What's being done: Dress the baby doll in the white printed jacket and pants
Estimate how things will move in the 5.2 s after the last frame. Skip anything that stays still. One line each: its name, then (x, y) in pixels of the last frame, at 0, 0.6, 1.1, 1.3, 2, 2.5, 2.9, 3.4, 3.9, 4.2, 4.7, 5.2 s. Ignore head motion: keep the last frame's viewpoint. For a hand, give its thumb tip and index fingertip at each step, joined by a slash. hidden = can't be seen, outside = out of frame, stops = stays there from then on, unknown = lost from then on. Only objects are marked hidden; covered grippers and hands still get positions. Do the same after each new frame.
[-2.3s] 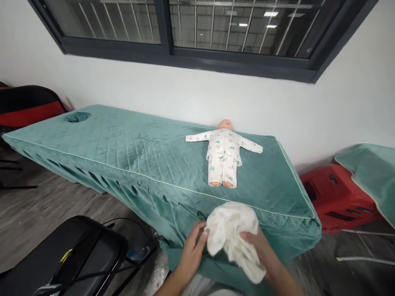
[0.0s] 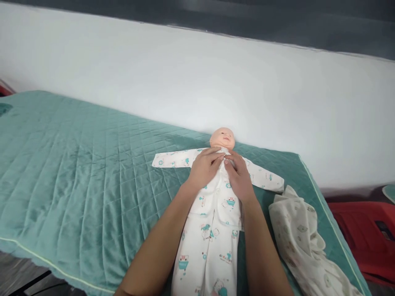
white printed baby jacket: (218, 181) (217, 182) (217, 184) (217, 185) (216, 183) (216, 183) (215, 183) (244, 180) (244, 182) (245, 184) (245, 182) (186, 180)
left hand: (221, 157)/(227, 156) (225, 163)/(226, 171) (228, 170)/(223, 173) (225, 173)/(221, 178) (220, 191)/(217, 188) (215, 192)/(210, 192) (215, 186)/(207, 191) (180, 149)/(182, 153) (182, 157)/(184, 153) (178, 153)/(179, 145) (184, 155)/(189, 151) (183, 155)/(187, 151)
right hand: (227, 161)/(224, 159) (232, 161)/(226, 159) (228, 163)/(224, 170) (227, 165)/(225, 175) (216, 176)/(219, 188) (219, 173)/(219, 184) (221, 171)/(219, 183) (266, 159)/(251, 158) (250, 169)/(249, 162) (253, 167)/(249, 159) (256, 168)/(250, 162) (196, 162)/(193, 154)

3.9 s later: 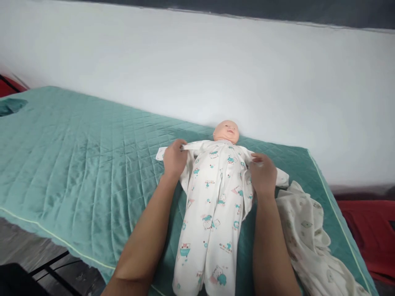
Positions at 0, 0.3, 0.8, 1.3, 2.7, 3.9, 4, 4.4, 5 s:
baby doll: (218, 181) (218, 181) (218, 181) (215, 185) (230, 182) (223, 191) (225, 191) (222, 183) (206, 177)
white printed baby jacket: (247, 177) (248, 179) (248, 177) (186, 175) (193, 175) (182, 168) (186, 172) (188, 176) (245, 185)
left hand: (185, 150)/(187, 146) (180, 147)/(182, 138) (186, 149)/(192, 144) (185, 149)/(189, 145) (177, 154)/(183, 150) (215, 159)/(223, 153) (239, 165)/(244, 162) (255, 168)/(254, 163) (241, 162)/(244, 159)
right hand: (254, 163)/(253, 156) (257, 162)/(253, 153) (260, 163)/(254, 156) (198, 156)/(195, 147) (203, 147)/(205, 144) (255, 172)/(254, 158) (257, 173)/(256, 159) (261, 168)/(261, 158) (263, 171)/(263, 159)

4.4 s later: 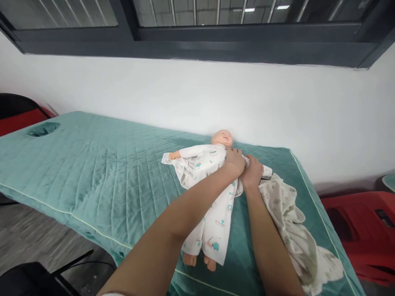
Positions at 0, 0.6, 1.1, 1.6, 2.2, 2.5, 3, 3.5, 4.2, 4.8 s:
baby doll: (216, 179) (203, 175) (201, 175) (196, 174) (199, 171) (196, 169) (208, 166) stops
white printed baby jacket: (187, 173) (234, 179) (234, 180) (233, 181) (249, 172) stops
white printed baby pants: (212, 209) (212, 209) (212, 209) (212, 209) (212, 209) (212, 209) (212, 209) (212, 209) (204, 192) (205, 192)
left hand: (241, 164)/(241, 160) (230, 160)/(233, 158) (228, 160)/(233, 156) (226, 158)/(230, 156) (193, 152)/(194, 148) (179, 161)/(182, 157) (193, 159)/(194, 154) (212, 145)/(212, 142) (217, 158)/(213, 154) (213, 152)/(212, 154)
right hand: (245, 163)/(246, 156) (248, 166)/(248, 157) (251, 167)/(249, 159) (252, 165)/(254, 160) (236, 158)/(236, 154) (217, 164)/(218, 155) (229, 159)/(231, 152) (229, 159)/(231, 156) stops

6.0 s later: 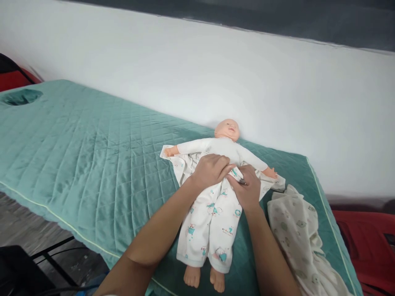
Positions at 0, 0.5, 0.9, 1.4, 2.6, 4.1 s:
white printed baby pants: (213, 214) (212, 213) (213, 215) (214, 217) (214, 205) (212, 227)
left hand: (233, 166)/(227, 166) (218, 165)/(211, 172) (199, 189)/(197, 186) (202, 186)/(198, 181) (204, 176)/(201, 175) (200, 260)/(197, 222)
right hand: (227, 174)/(233, 178) (228, 173)/(236, 184) (231, 174)/(242, 188) (242, 190)/(249, 208) (230, 199)/(235, 195) (230, 239)/(226, 228)

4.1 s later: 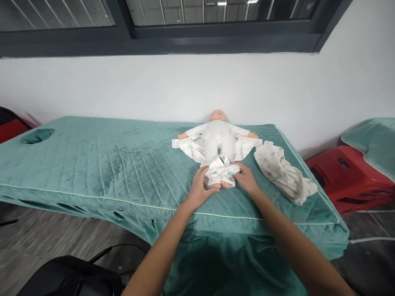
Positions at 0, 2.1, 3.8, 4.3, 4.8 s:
white printed baby pants: (221, 173) hidden (200, 255) (187, 173) (180, 215)

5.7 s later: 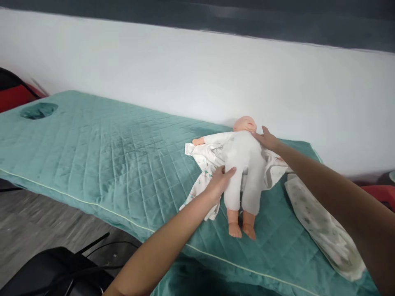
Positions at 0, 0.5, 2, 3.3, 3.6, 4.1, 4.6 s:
baby doll: (244, 156) (211, 146) (164, 141) stops
white printed baby jacket: (272, 170) (272, 170) hidden outside (211, 268) outside outside
white printed baby pants: (201, 193) (201, 193) (223, 200) outside outside outside outside
right hand: (251, 132)/(263, 127) (224, 120)/(228, 120) unknown

